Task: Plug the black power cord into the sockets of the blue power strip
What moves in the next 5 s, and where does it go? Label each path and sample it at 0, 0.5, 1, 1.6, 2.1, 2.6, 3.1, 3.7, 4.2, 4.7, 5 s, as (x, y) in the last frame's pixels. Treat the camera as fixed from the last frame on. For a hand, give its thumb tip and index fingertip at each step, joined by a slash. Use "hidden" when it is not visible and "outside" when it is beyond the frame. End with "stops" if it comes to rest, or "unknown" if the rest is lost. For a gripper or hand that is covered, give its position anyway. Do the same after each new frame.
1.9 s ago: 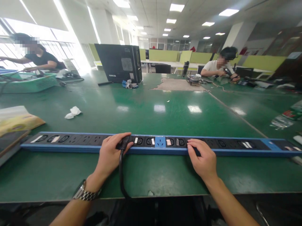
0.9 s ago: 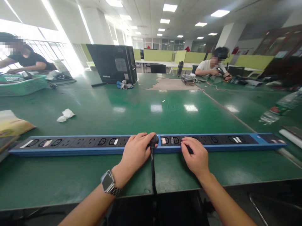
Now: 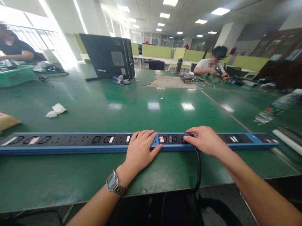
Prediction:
black power cord with plug: (189, 137) (194, 128) (226, 138) (157, 144) (113, 142) (149, 138) (157, 138) (167, 136) (188, 137) (220, 129) (226, 136)
left hand: (159, 145)/(157, 134) (160, 145)/(158, 134) (161, 145)/(159, 134) (158, 144)/(160, 133) (122, 143)/(120, 134) (155, 140)/(153, 132) (156, 141)/(157, 133) (163, 138)/(167, 123) (163, 140)/(161, 133) stops
right hand: (184, 136)/(184, 136) (193, 127)/(193, 124) (223, 137)/(223, 135) (186, 139)/(180, 130) (189, 140)/(187, 139) (189, 139)/(186, 139) (189, 140)/(186, 139) (193, 132)/(189, 132) (186, 136)/(185, 137) (219, 129)/(217, 129) (223, 137)/(222, 136)

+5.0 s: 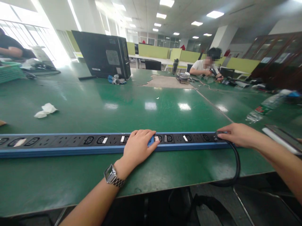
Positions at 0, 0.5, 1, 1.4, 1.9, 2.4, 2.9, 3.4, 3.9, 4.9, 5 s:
black power cord with plug: (219, 136) (182, 137) (104, 142) (108, 140) (107, 141) (146, 138) (167, 137) (182, 136) (200, 125) (172, 147) (156, 141)
left hand: (159, 141)/(157, 134) (171, 146)/(171, 129) (111, 143)/(109, 133) (112, 143)/(112, 134) (118, 142)/(117, 133) (151, 140)/(150, 133) (166, 140)/(168, 127) (154, 143)/(150, 132) (155, 144)/(151, 133) (165, 150)/(169, 135) (149, 143)/(155, 133)
right hand: (216, 136)/(216, 135) (186, 137)/(184, 132) (181, 135)/(180, 133) (182, 136)/(180, 134) (182, 135)/(180, 133) (182, 135)/(179, 133) (176, 136)/(175, 129) (179, 135)/(180, 135) (197, 125)/(197, 123) (173, 143)/(172, 132) (165, 139)/(166, 128)

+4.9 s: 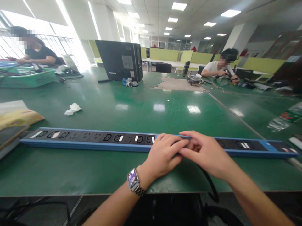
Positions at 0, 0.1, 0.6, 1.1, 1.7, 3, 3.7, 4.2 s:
black power cord with plug: (186, 149) (170, 142) (124, 139) (146, 134) (160, 139) (196, 142) (222, 123) (234, 144)
left hand: (178, 151)/(183, 137) (163, 144)/(169, 134) (126, 141)/(130, 133) (145, 137)/(148, 129) (158, 141)/(161, 134) (152, 136)/(152, 129) (153, 137)/(152, 133) (152, 137)/(152, 133)
right hand: (187, 145)/(185, 134) (180, 141)/(179, 130) (194, 138)/(194, 139) (195, 138)/(195, 138) (196, 138)/(194, 139) (195, 139)/(193, 144) (214, 123)/(217, 124) (233, 139)/(233, 141)

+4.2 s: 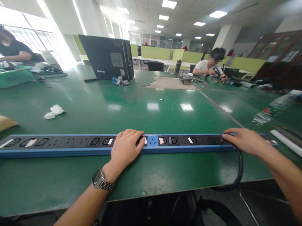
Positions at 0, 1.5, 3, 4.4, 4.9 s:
black power cord with plug: (224, 139) (114, 143) (154, 139) (224, 135) (227, 135)
left hand: (144, 138)/(144, 134) (119, 145)/(120, 136) (157, 141)/(157, 133) (165, 151)/(157, 134) (165, 150)/(159, 131)
right hand: (223, 134)/(223, 136) (192, 139)/(190, 135) (194, 136)/(190, 134) (224, 133)/(224, 133) (225, 134)/(225, 134)

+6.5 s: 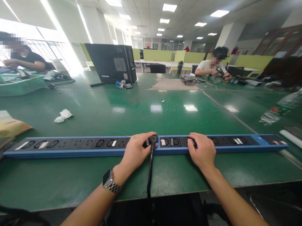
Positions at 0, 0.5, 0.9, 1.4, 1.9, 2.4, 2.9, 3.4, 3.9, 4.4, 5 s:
black power cord with plug: (153, 141) (154, 137) (192, 140) (189, 141) (218, 134) (227, 140) (129, 146) (116, 144) (151, 142) (163, 143) (208, 137)
left hand: (155, 144)/(156, 135) (158, 142)/(156, 132) (169, 145)/(167, 128) (160, 146)/(158, 137) (162, 151)/(158, 137) (161, 150)/(158, 136) (134, 149)/(134, 138) (118, 145)/(117, 136) (152, 144)/(153, 137) (161, 146)/(164, 138) (156, 144)/(156, 137)
right hand: (190, 140)/(188, 138) (190, 137)/(189, 135) (188, 137)/(187, 138) (185, 140)/(186, 140) (218, 131)/(217, 130) (228, 135)/(227, 134) (176, 142)/(175, 134) (185, 140)/(183, 138) (186, 140)/(182, 137) (177, 146)/(176, 141) (210, 137)/(207, 135)

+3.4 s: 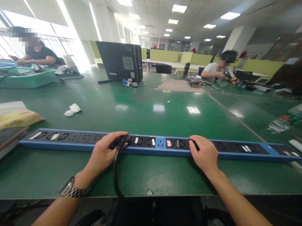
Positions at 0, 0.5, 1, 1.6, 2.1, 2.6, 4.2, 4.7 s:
black power cord with plug: (124, 140) (158, 141) (171, 143) (216, 141) (195, 143) (194, 145) hidden (195, 146)
left hand: (126, 142)/(125, 133) (159, 143)/(160, 136) (168, 146)/(172, 138) (162, 144)/(162, 137) (162, 144)/(162, 137) (166, 151)/(162, 135) (165, 151)/(162, 136) (183, 158)/(184, 140)
right hand: (191, 142)/(189, 140) (192, 141)/(188, 139) (184, 147)/(184, 142) (218, 140)/(214, 138) (196, 141)/(193, 140) (195, 142)/(193, 140) unknown

